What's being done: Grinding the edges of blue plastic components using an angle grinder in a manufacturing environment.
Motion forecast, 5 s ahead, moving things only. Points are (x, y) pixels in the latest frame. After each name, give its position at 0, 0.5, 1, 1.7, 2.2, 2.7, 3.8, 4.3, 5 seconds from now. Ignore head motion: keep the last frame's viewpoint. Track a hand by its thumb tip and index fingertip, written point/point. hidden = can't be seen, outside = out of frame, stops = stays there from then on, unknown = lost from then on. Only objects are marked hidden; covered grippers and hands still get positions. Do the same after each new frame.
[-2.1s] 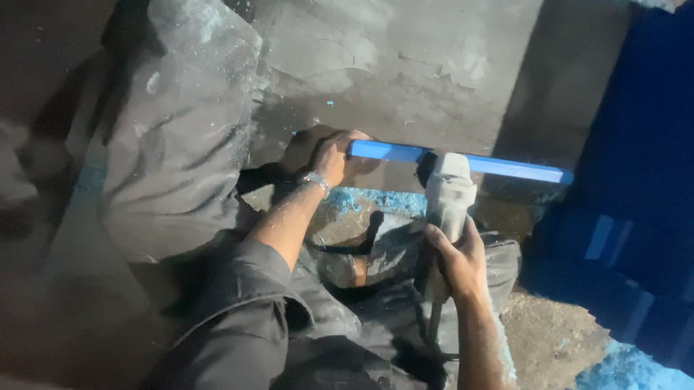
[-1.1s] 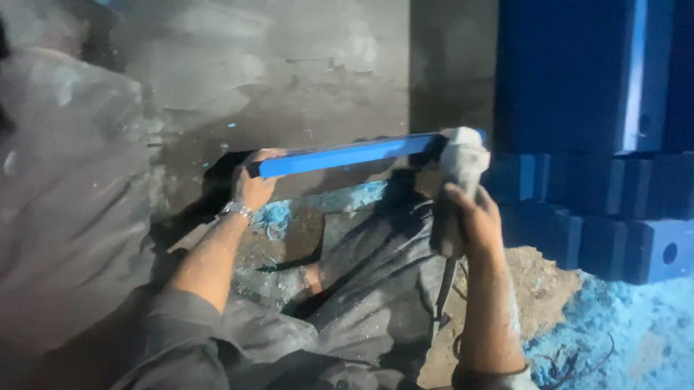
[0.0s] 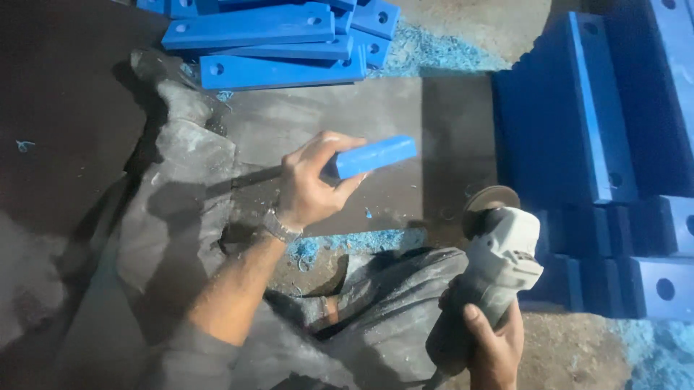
angle grinder: (491, 276) (455, 290) (437, 285) (402, 287) (371, 291) (398, 295) (391, 330) (492, 315) (504, 279)
blue plastic bar with two holes: (371, 157) (335, 186) (329, 190) (324, 188) (321, 188) (321, 190) (335, 193) (345, 193) (401, 143)
left hand: (367, 168)/(358, 145) (334, 217)/(342, 197) (341, 232)/(343, 203) (334, 230)/(343, 201) (341, 235)/(344, 210) (334, 229)/(344, 208) (346, 260)/(353, 223) (366, 236)/(361, 210) (382, 162)/(381, 136)
right hand: (470, 305)/(481, 276) (428, 329)/(449, 286) (411, 323)/(428, 287) (380, 336)/(399, 289) (357, 345)/(378, 290) (376, 346)/(396, 302) (384, 389)/(401, 323) (477, 344)/(487, 316) (488, 292)/(486, 283)

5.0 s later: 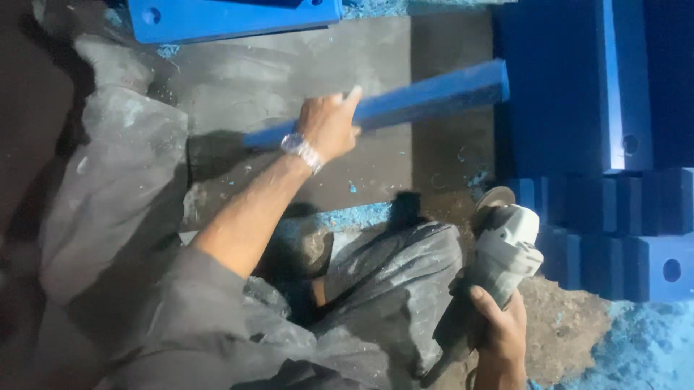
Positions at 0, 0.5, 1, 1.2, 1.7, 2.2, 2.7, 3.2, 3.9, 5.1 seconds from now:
angle grinder: (494, 271) (451, 221) (432, 197) (428, 197) (369, 199) (445, 200) (444, 212) (405, 203) (439, 206) (305, 212)
blue plastic bar with two holes: (380, 108) (297, 169) (302, 175) (302, 176) (305, 178) (301, 179) (363, 177) (363, 171) stops
left hand: (357, 133)/(355, 99) (308, 178)/(307, 161) (292, 187)/(285, 174) (293, 188)/(287, 175) (286, 185)/(288, 177) (293, 190)/(288, 178) (346, 188)/(345, 175) (296, 192)/(293, 180) (297, 196)/(293, 182) (288, 195)/(279, 178)
right hand: (477, 288)/(473, 272) (433, 230)/(446, 219) (420, 203)/(430, 190) (416, 202)/(425, 189) (356, 215)/(372, 195) (432, 201)/(439, 192) (432, 214)/(438, 204) (394, 214)/(406, 195) (425, 205)/(435, 198) (293, 229)/(307, 208)

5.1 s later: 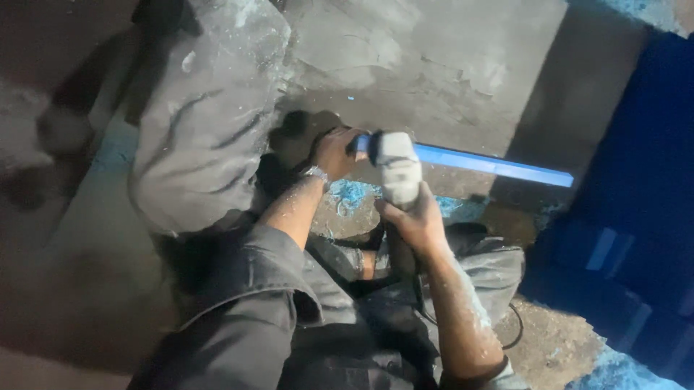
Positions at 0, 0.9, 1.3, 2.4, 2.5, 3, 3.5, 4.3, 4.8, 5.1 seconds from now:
angle grinder: (399, 190) (393, 192) (485, 219) (604, 272) (614, 286) (643, 346) (622, 335) (618, 341) (605, 344) (570, 358)
blue plastic bar with two holes: (461, 160) (473, 161) (462, 167) (597, 116) (646, 131) (621, 196) (591, 185) (574, 184) (586, 190) (555, 178)
left hand: (363, 155)/(359, 134) (367, 150)/(373, 134) (361, 152)/(368, 137) (533, 109)/(548, 60) (603, 143)/(636, 94) (596, 220)/(661, 197) (563, 240)/(627, 212) (568, 258)/(616, 220) (577, 277)/(610, 218) (547, 257)/(575, 215)
right hand: (382, 205)/(399, 185) (376, 208)/(389, 190) (470, 219)/(472, 210) (588, 278)/(588, 261) (589, 294)/(597, 273) (597, 369)/(618, 331) (573, 361)/(596, 327) (561, 369)/(595, 330) (557, 372)/(580, 335) outside/(564, 347)

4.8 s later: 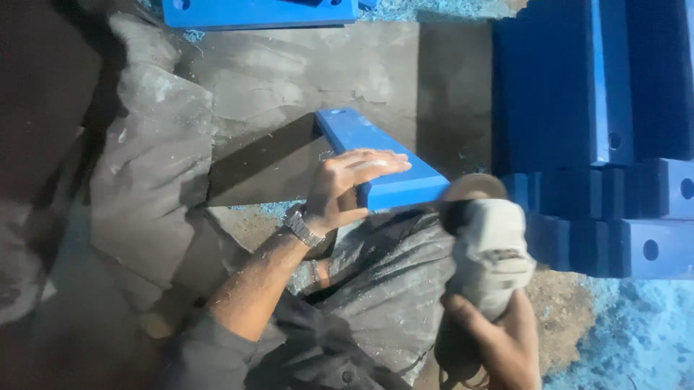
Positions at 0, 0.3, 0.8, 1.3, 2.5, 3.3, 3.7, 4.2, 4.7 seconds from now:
angle grinder: (486, 271) (483, 298) (430, 303) (533, 294) (512, 269) (513, 266) (531, 269) (541, 246) (486, 161)
blue plastic bar with two holes: (374, 154) (370, 156) (370, 158) (391, 156) (296, 185) (333, 179) (336, 166) (331, 178) (334, 178)
left hand: (396, 210)/(401, 167) (390, 209)/(395, 175) (373, 194)/(389, 191) (417, 187)/(428, 186) (272, 243)/(270, 234) (266, 206)/(261, 186) (264, 154)/(246, 154) (270, 179)/(263, 163) (291, 198)/(280, 174)
right hand: (455, 304)/(475, 273) (457, 340)/(479, 292) (412, 349)/(432, 281) (514, 314)/(518, 293) (501, 280)/(496, 268) (525, 302)/(500, 269) (553, 323)/(504, 271) (522, 280)/(540, 242) (471, 196)/(500, 155)

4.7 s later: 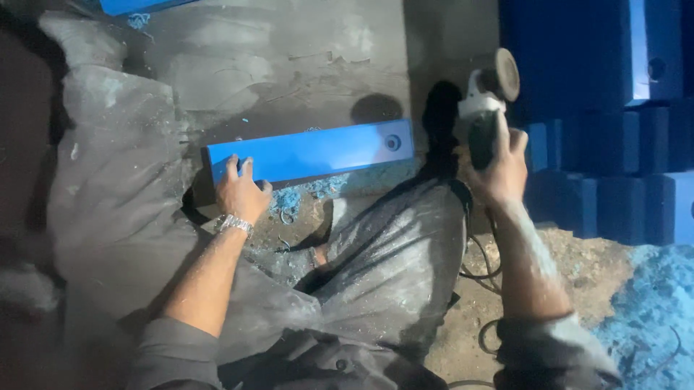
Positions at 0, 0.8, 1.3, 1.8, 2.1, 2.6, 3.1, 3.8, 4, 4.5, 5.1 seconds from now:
angle grinder: (485, 119) (453, 96) (456, 94) (454, 111) stops
blue plastic bar with two holes: (311, 154) (309, 147) (314, 147) (312, 146) (309, 151) (296, 165) (298, 165) (295, 163) (295, 163) (294, 163) (309, 152)
small deburring hand tool: hidden hidden hidden hidden hidden (475, 229) (395, 149) (397, 166) (394, 169) (394, 152) (386, 172)
left hand: (266, 183)/(249, 159) (272, 190)/(247, 164) (271, 183)/(249, 158) (271, 183)/(250, 155) (274, 183)/(258, 160) (304, 191)/(299, 145) (302, 190)/(297, 144) (304, 188)/(295, 142) (299, 186)/(296, 142) (300, 189)/(292, 142) (234, 163)/(209, 159)
right hand: (469, 163)/(503, 110) (451, 138)/(463, 93) (454, 142)/(476, 110) (483, 255)/(484, 262) (452, 263)/(461, 256) (474, 240)/(485, 232) (392, 153)/(400, 145) (394, 167)/(410, 176) (386, 167)/(402, 175) (397, 144)/(389, 147) (390, 173)/(388, 172)

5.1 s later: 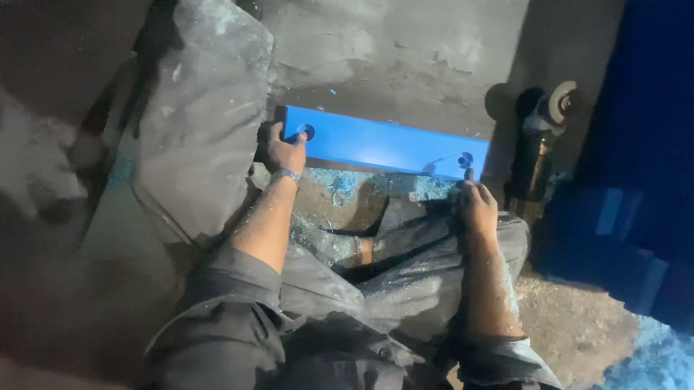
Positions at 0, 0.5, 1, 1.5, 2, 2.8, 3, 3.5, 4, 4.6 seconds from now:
blue plastic bar with two holes: (386, 144) (385, 146) (384, 153) outside hidden hidden hidden hidden hidden hidden
blue plastic bar with two holes: hidden hidden hidden hidden hidden outside outside outside (649, 320) (413, 170)
small deburring hand tool: (460, 184) (484, 175) (498, 201) (513, 170) (539, 114) (611, 358) outside outside (624, 378) (464, 221)
left hand: (306, 134)/(282, 123) (301, 135)/(283, 126) (296, 125)/(292, 125) outside (342, 35)/(342, 38) (535, 299)/(530, 289) (532, 299)/(527, 288) (590, 320)/(580, 308) (488, 271)/(484, 264) (311, 140)/(297, 142)
right hand: (465, 187)/(461, 185) (467, 171)/(490, 181) (478, 191)/(469, 203) outside (535, 113)/(503, 125) (606, 337)/(588, 343) outside outside outside/(664, 362) (485, 184)/(478, 182)

